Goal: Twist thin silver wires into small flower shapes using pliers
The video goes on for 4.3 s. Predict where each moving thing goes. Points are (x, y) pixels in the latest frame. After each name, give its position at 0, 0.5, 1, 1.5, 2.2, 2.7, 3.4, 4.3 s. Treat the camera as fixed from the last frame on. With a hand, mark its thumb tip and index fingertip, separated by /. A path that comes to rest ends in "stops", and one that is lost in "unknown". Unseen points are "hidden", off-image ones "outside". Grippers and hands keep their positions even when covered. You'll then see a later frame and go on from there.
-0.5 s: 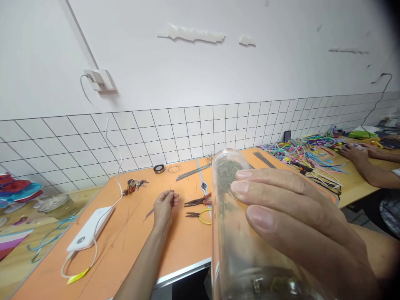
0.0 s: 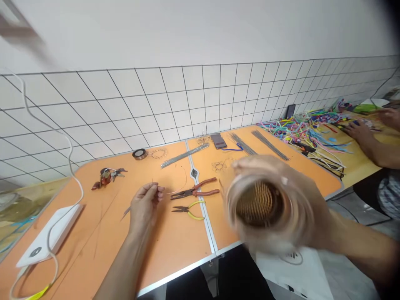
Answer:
glass tea bottle: (262, 204) (249, 115) (248, 123) (243, 124) stops
short thin wire piece: hidden (154, 181) (155, 182) (150, 181) hidden hidden hidden (169, 171)
short thin wire piece: (185, 175) (185, 175) (185, 175) (185, 175) hidden hidden hidden (203, 164)
left hand: (160, 186)/(157, 186) (162, 185)/(158, 185) (162, 184)/(159, 185) (156, 183)/(154, 184) (151, 179)/(148, 181) (158, 181)/(157, 182) (170, 171)/(168, 172) (174, 176)/(173, 176)
right hand: (232, 197)/(226, 164) (241, 118)/(254, 111) (241, 124)/(253, 119) (225, 141)/(225, 133) (192, 196)/(195, 187) (190, 199)/(193, 190) (193, 185)/(192, 177) (187, 184)/(194, 183)

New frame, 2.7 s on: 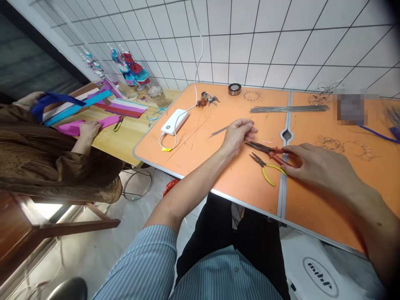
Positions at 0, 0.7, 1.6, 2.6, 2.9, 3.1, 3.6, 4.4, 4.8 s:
short thin wire piece: hidden hidden (281, 116) (282, 118) (278, 117) (280, 117) (288, 132) (271, 114) (259, 107)
short thin wire piece: hidden hidden (325, 130) (320, 131) (319, 130) (321, 129) (318, 131) (278, 145) (279, 131)
left hand: (253, 123)/(252, 124) (277, 117)/(272, 118) (287, 124)/(279, 125) (284, 123)/(276, 125) (283, 123)/(275, 125) (285, 122)/(278, 126) (294, 133)/(284, 134) (280, 117)/(272, 122) (267, 112)/(262, 117)
right hand: (278, 160)/(281, 154) (294, 148)/(293, 139) (294, 142)/(296, 146) (324, 130)/(318, 138) (324, 130)/(318, 137) (325, 129)/(319, 136) (330, 127)/(323, 135) (311, 138)/(311, 139) (346, 150)/(339, 146)

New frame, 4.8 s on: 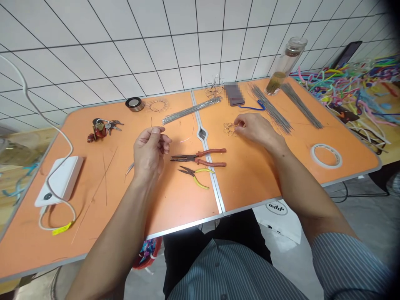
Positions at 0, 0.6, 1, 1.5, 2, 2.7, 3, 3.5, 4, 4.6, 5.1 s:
looped wire flower: (230, 128) (230, 128) (230, 128) (234, 128) (232, 128) (232, 129) (233, 125) (215, 136) (206, 152) (199, 150) (199, 149)
short thin wire piece: (151, 124) (160, 132) (161, 134) hidden hidden hidden hidden hidden (166, 140) stops
left hand: (162, 126)/(163, 131) (168, 132)/(168, 137) (167, 137)/(168, 138) (168, 139)/(165, 136) (168, 140)/(165, 136) (166, 137)/(165, 133) (169, 137)/(168, 132) (196, 145)/(196, 139) (209, 156)/(208, 152) (198, 145)/(194, 151) (197, 144)/(195, 146)
right hand: (240, 128)/(236, 126) (238, 131)/(237, 134) (239, 126)/(237, 129) (242, 131)/(237, 132) (239, 131)/(237, 132) (236, 132)/(236, 134) (238, 127)/(236, 131) (222, 139)/(221, 142) (211, 151)/(212, 154) (202, 151)/(203, 147) (202, 150)/(204, 149)

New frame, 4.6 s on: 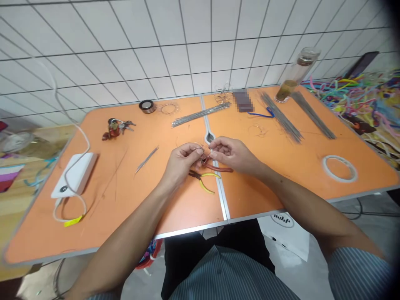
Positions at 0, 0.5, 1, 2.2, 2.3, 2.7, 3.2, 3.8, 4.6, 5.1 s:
left hand: (206, 150)/(201, 155) (205, 149)/(202, 150) (208, 151)/(205, 154) (207, 151)/(205, 153) (206, 151)/(205, 153) (205, 150)/(204, 153) (209, 152)/(206, 154) (208, 151)/(205, 154) (205, 154)/(204, 146) (207, 153)/(203, 145)

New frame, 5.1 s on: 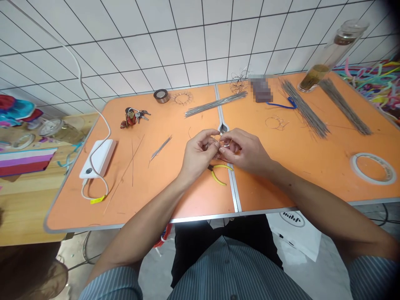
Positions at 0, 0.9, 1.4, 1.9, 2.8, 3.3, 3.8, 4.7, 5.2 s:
red-handled pliers: (224, 159) (224, 159) (224, 159) (224, 159) (224, 159) (215, 154) (217, 153) (259, 181) (292, 242)
looped wire flower: (219, 148) (222, 151) (221, 152) (224, 151) (226, 148) (197, 131) (192, 128) (191, 127) (229, 167)
left hand: (223, 144)/(219, 135) (224, 143)/(219, 144) (222, 143)/(219, 146) (227, 144)/(219, 147) (226, 143)/(224, 149) (190, 128)/(190, 131) (184, 125)/(183, 128) (184, 124)/(183, 128) (231, 161)/(226, 162)
right hand: (222, 149)/(222, 144) (224, 142)/(228, 143) (228, 139)/(231, 141) (229, 141)/(230, 146) (231, 137)/(231, 141) (222, 156)/(222, 153) (223, 156)/(224, 150) (266, 189)/(253, 191) (289, 255)/(269, 251)

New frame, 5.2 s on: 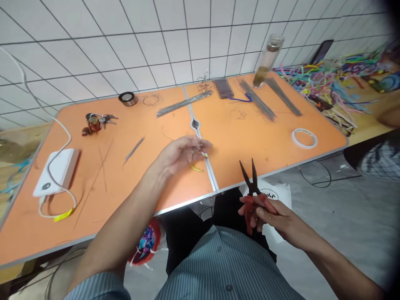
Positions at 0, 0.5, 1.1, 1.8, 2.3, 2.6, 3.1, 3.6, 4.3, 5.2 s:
red-handled pliers: (255, 197) (265, 206) (280, 204) (211, 130) (191, 125) (193, 126) (201, 119) (199, 127) (214, 105) (207, 107)
looped wire flower: (200, 150) (256, 188) (269, 163) (181, 119) (169, 114) (165, 118) (171, 129) (170, 129) (188, 125) (181, 120)
left hand: (201, 144)/(197, 146) (263, 180)/(259, 182) (270, 155)/(263, 158) (179, 111)/(180, 115) (165, 112)/(166, 113) (162, 109)/(160, 113) (171, 120)/(173, 120) (176, 112)/(172, 116) (192, 118)/(189, 119) (182, 109)/(175, 114)
right hand: (254, 207)/(243, 211) (268, 219)/(252, 217) (282, 216)/(265, 213) (212, 143)/(215, 148) (193, 134)/(195, 139) (194, 137)/(196, 139) (200, 129)/(206, 133) (204, 135)/(205, 139) (210, 115)/(218, 122) (207, 120)/(207, 122)

